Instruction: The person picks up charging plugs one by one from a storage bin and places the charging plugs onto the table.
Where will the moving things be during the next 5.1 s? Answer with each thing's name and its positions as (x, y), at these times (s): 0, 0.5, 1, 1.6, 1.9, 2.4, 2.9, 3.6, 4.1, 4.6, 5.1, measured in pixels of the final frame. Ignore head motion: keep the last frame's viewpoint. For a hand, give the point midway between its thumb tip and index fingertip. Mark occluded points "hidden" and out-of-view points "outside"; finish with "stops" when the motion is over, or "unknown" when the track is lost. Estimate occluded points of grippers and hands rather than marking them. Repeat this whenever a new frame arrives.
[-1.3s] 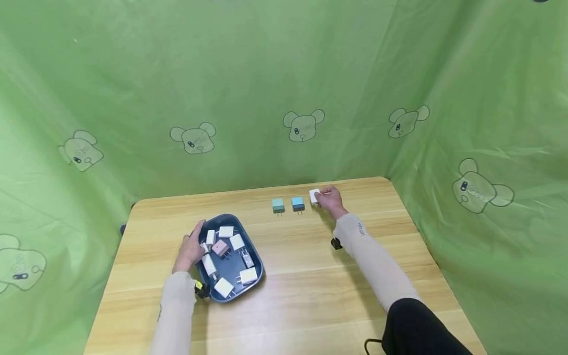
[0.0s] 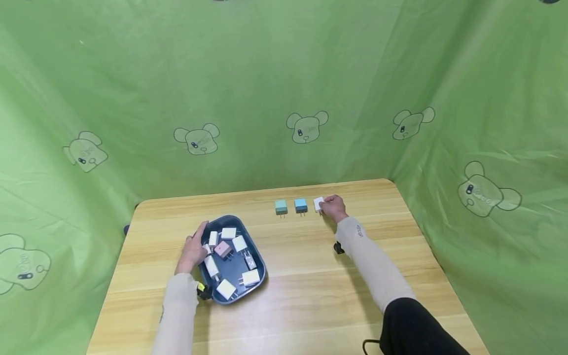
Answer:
right hand: (335, 203) (336, 204) (339, 201) (315, 189) (287, 203) (260, 233) (247, 263) (248, 283) (254, 283) stops

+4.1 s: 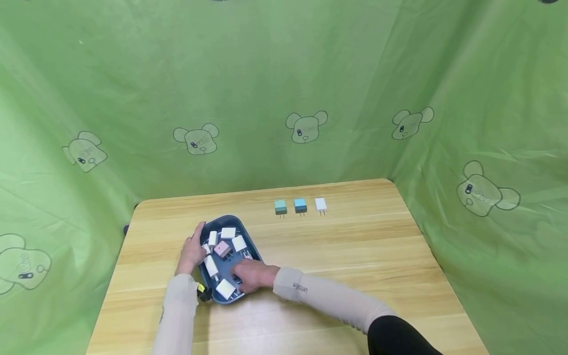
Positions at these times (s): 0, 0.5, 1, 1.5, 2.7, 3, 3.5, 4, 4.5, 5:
white charging plug: hidden hidden hidden hidden (242, 272) (244, 274) (247, 262) (263, 239) (274, 226) (284, 217)
right hand: (254, 283) (255, 282) (254, 283) (255, 286) (254, 274) (258, 269) (261, 257) (280, 235) (292, 223) (303, 216)

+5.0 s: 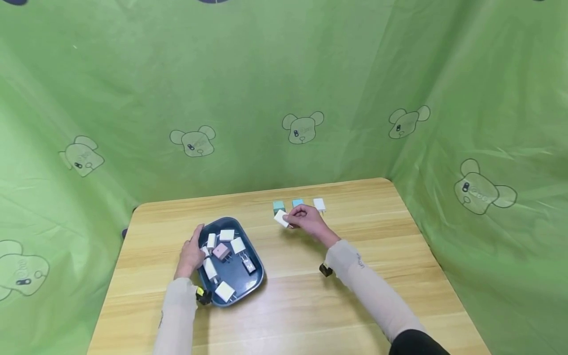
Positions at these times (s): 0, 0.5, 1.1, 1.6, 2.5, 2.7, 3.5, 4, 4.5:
white charging plug: (282, 218) (295, 208) (310, 202) (321, 197) (331, 196) (332, 197) (337, 202) stops
right hand: (301, 216) (314, 208) (328, 201) (339, 197) (348, 196) (349, 197) (354, 203) stops

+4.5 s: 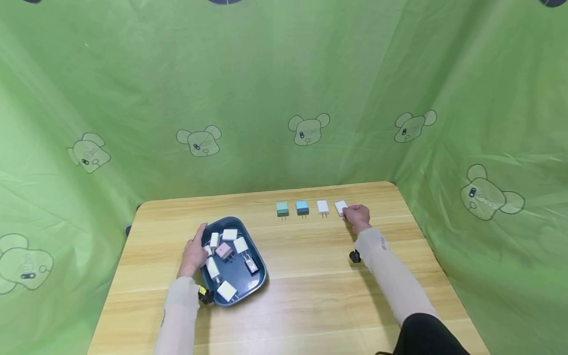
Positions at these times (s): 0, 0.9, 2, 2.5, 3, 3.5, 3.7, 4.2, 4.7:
right hand: (359, 209) (359, 213) (358, 211) (374, 202) (340, 189) (292, 203) (278, 214) (258, 244) (252, 275)

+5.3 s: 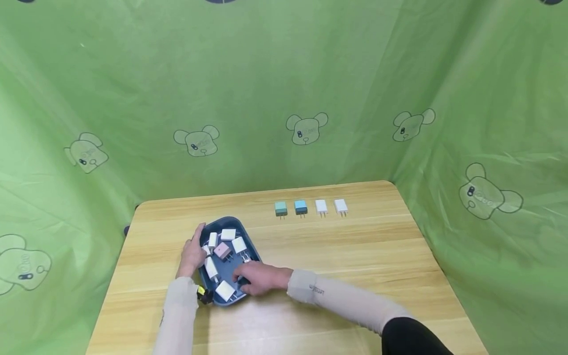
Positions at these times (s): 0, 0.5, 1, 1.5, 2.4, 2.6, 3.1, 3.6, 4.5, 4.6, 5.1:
glossy black charging plug: hidden hidden hidden hidden hidden hidden (239, 274) (237, 272) (233, 264) (235, 263) (233, 247)
right hand: (252, 284) (255, 281) (252, 277) (253, 271) (254, 268) (253, 268) (248, 270) (245, 271) (244, 263) (244, 263) (246, 247)

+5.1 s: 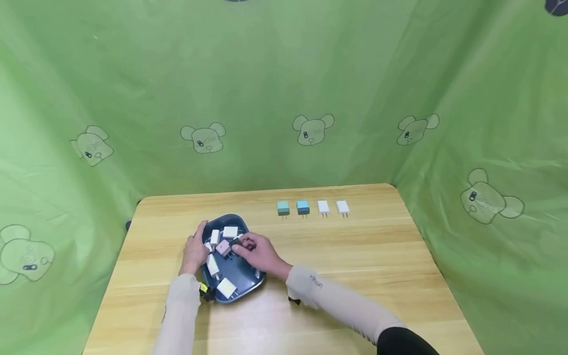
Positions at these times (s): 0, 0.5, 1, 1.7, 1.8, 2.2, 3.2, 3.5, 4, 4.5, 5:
glossy black charging plug: (237, 245) (258, 219) (275, 211) (284, 219) (284, 220) (285, 224) stops
right hand: (250, 245) (272, 216) (290, 209) (297, 216) (297, 217) (299, 222) (301, 226) (303, 224) (299, 209) (264, 224) (243, 261)

